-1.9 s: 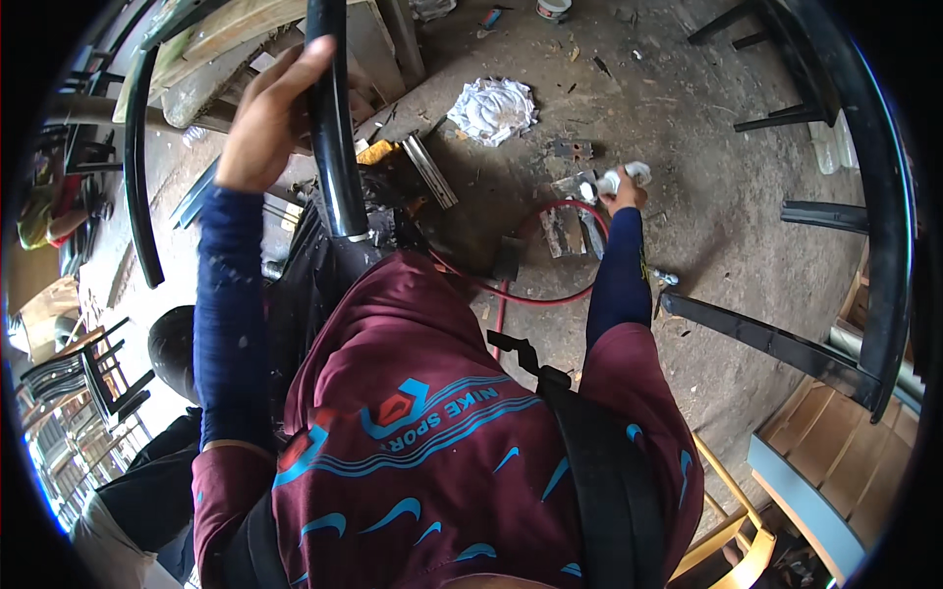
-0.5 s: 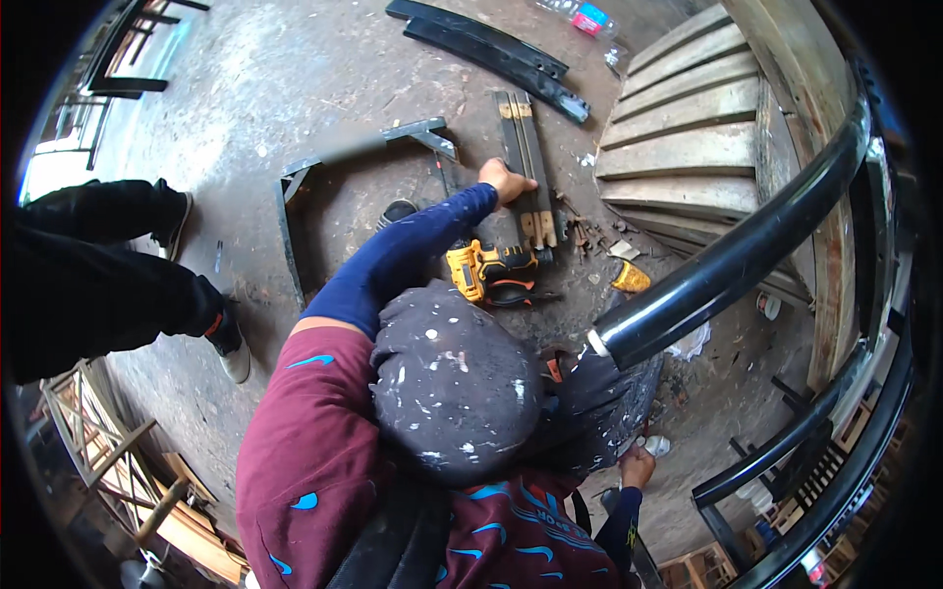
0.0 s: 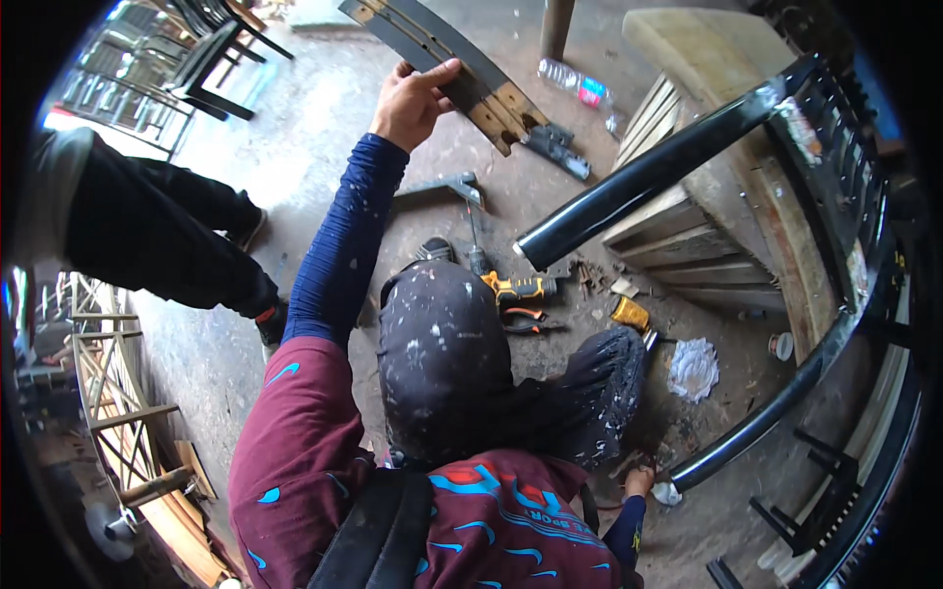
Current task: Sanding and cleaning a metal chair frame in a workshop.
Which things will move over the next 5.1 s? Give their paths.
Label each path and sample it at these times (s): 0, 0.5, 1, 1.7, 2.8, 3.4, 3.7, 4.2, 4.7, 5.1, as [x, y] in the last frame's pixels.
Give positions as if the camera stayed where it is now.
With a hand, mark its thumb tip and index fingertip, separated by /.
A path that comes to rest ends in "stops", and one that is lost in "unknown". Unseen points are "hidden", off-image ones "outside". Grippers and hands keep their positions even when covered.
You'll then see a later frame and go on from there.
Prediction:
black wooden chair side rail: [442, 66] outside outside outside [806, 78] [808, 72] [811, 73] [822, 38] hidden [804, 53]
black slatted chair back frame with legs: [830, 199] [830, 199] [830, 199] [818, 187] [819, 217] [816, 216] [815, 217] [818, 229] [849, 237] [815, 212]
right hand: [635, 467]/[635, 471] [632, 438]/[632, 440] [603, 483]/[600, 482] [750, 448]/[786, 398] [819, 399]/[832, 384] [806, 197]/[851, 160] [787, 169]/[817, 139] [778, 159]/[805, 128] [790, 188]/[818, 143] unknown

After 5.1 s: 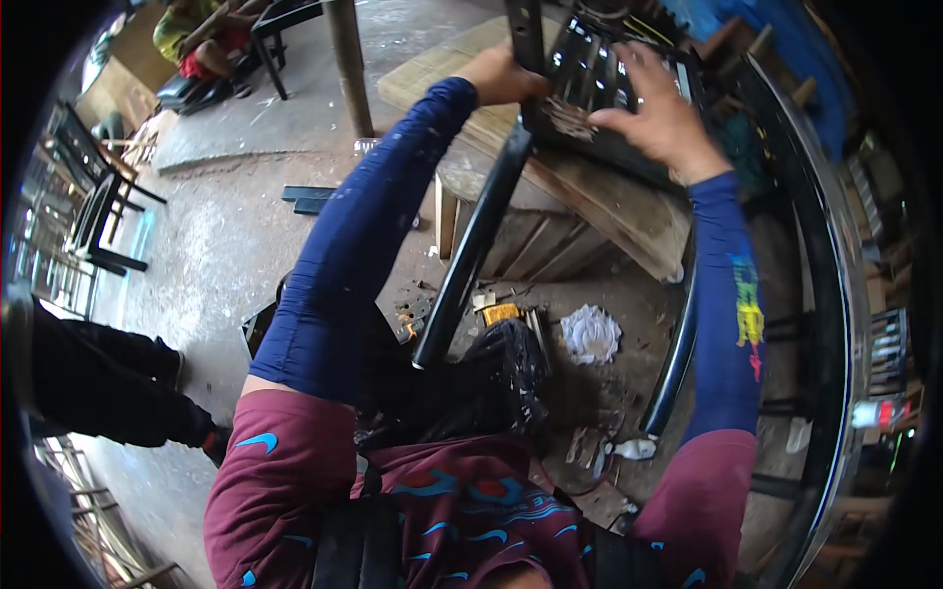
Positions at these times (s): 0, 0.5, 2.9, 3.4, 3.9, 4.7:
notched wooden corner block with two holes: [414, 302] [414, 302] [414, 302] [414, 302] [454, 253] [598, 96]
right hand: [597, 115]/[621, 48] [692, 250]/[692, 260] [528, 387]/[534, 397] [454, 292]/[450, 280] [418, 290]/[415, 269] [593, 135]/[619, 84]

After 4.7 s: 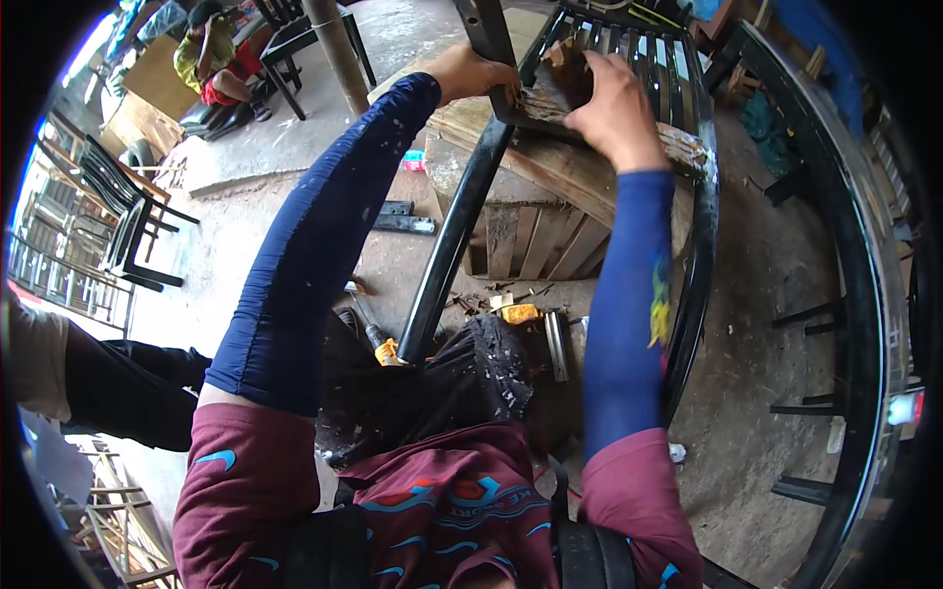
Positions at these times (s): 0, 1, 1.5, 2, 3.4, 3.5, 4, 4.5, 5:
black wooden chair side rail: [488, 32] [489, 36] [497, 34] [499, 35] [531, 48] [525, 50] [530, 50] [530, 49] [519, 57]
notched wooden corner block with two holes: [563, 74] [533, 92] [537, 93] [540, 93] [571, 53] [566, 59] [578, 74] [561, 65] [542, 97]
left hand: [515, 76]/[510, 73] [536, 96]/[533, 73] [515, 123]/[524, 84] [521, 125]/[523, 89] [528, 126]/[531, 85] [526, 127]/[529, 86] [525, 131]/[535, 85] [526, 129]/[533, 82] [523, 130]/[531, 78]
right hand: [569, 116]/[587, 59] [536, 114]/[554, 86] [554, 126]/[557, 96] [554, 128]/[553, 93] [584, 82]/[589, 67] [580, 86]/[583, 69] [596, 104]/[587, 82] [567, 102]/[576, 75] [557, 122]/[559, 86]

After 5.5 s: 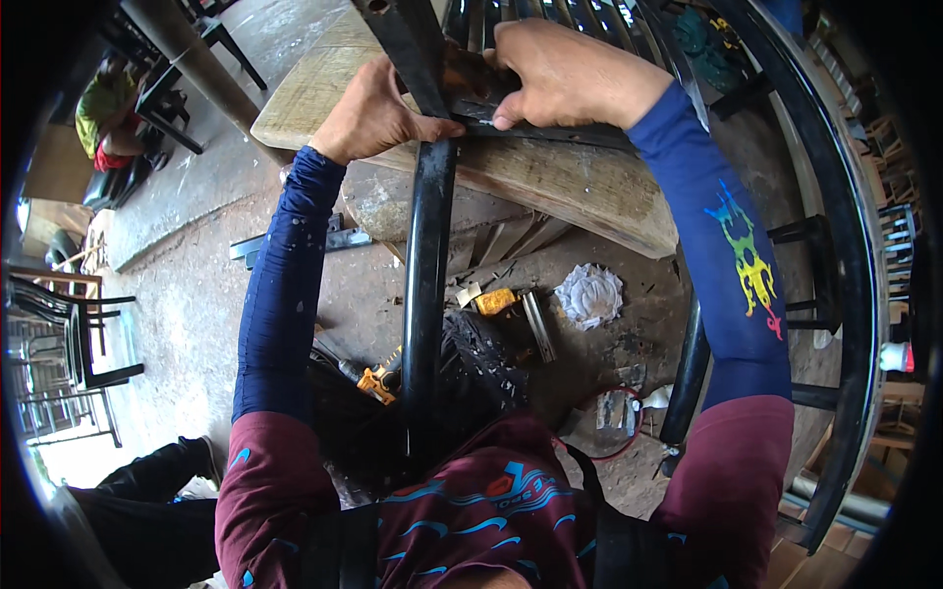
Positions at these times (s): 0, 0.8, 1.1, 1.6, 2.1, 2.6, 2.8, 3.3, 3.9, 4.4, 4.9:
black wooden chair side rail: [405, 37] [419, 49] [402, 34] [385, 21] [370, 17] [406, 47] [402, 52] [420, 49] [414, 40] [404, 25] [419, 22]
notched wooden corner block with two holes: [474, 80] [487, 86] [486, 88] [474, 89] [471, 92] [482, 87] [479, 87] [496, 98] [495, 91] [486, 77] outside
left hand: [455, 132]/[456, 71] [455, 134]/[450, 73] [460, 136]/[455, 65] [461, 142]/[454, 41] [459, 144]/[460, 55] [446, 123]/[447, 63] [453, 127]/[451, 66] [456, 142]/[459, 51] [460, 140]/[460, 38] [465, 141]/[464, 64] [461, 128]/[449, 62]
right hand: [499, 117]/[514, 71] [525, 120]/[497, 61] [521, 121]/[505, 67] [519, 126]/[520, 86] [520, 122]/[501, 73] [520, 114]/[506, 64] [520, 116]/[502, 67] [515, 128]/[501, 74] [498, 129]/[500, 32] [486, 110]/[481, 52] [561, 15]/outside

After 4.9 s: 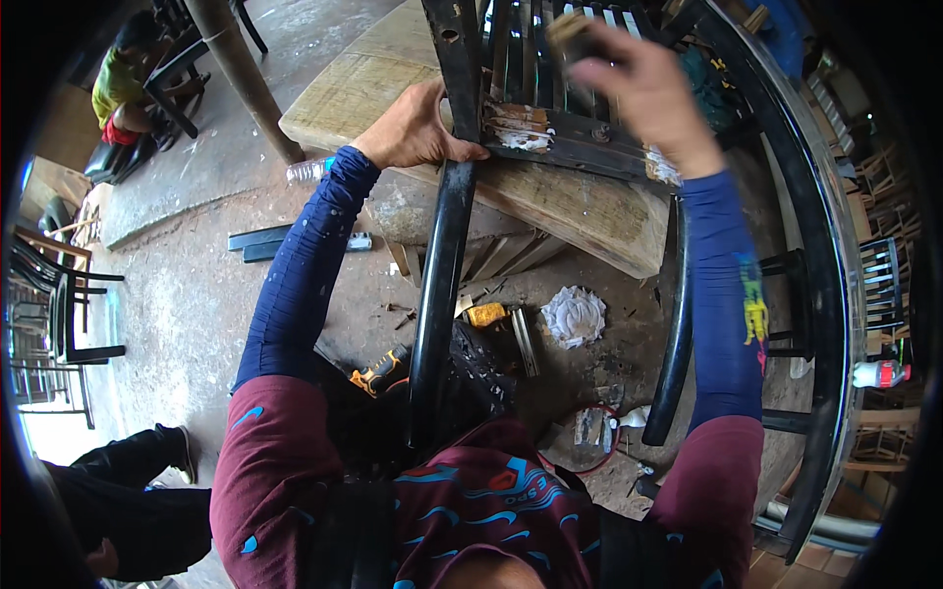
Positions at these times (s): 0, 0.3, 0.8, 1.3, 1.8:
black wooden chair side rail: [457, 49] [408, 19] outside outside outside
notched wooden corner block with two holes: [581, 47] [710, 177] [651, 399] [552, 396] [532, 387]
left hand: [480, 151]/[477, 90] [459, 142]/[465, 95] [396, 118]/[385, 96] [355, 66]/[360, 60] [353, 66]/[356, 60]
right hand: [585, 64]/[584, 30] [751, 187]/[710, 143] [664, 412]/[657, 394] [574, 399]/[563, 394] [607, 408]/[605, 418]

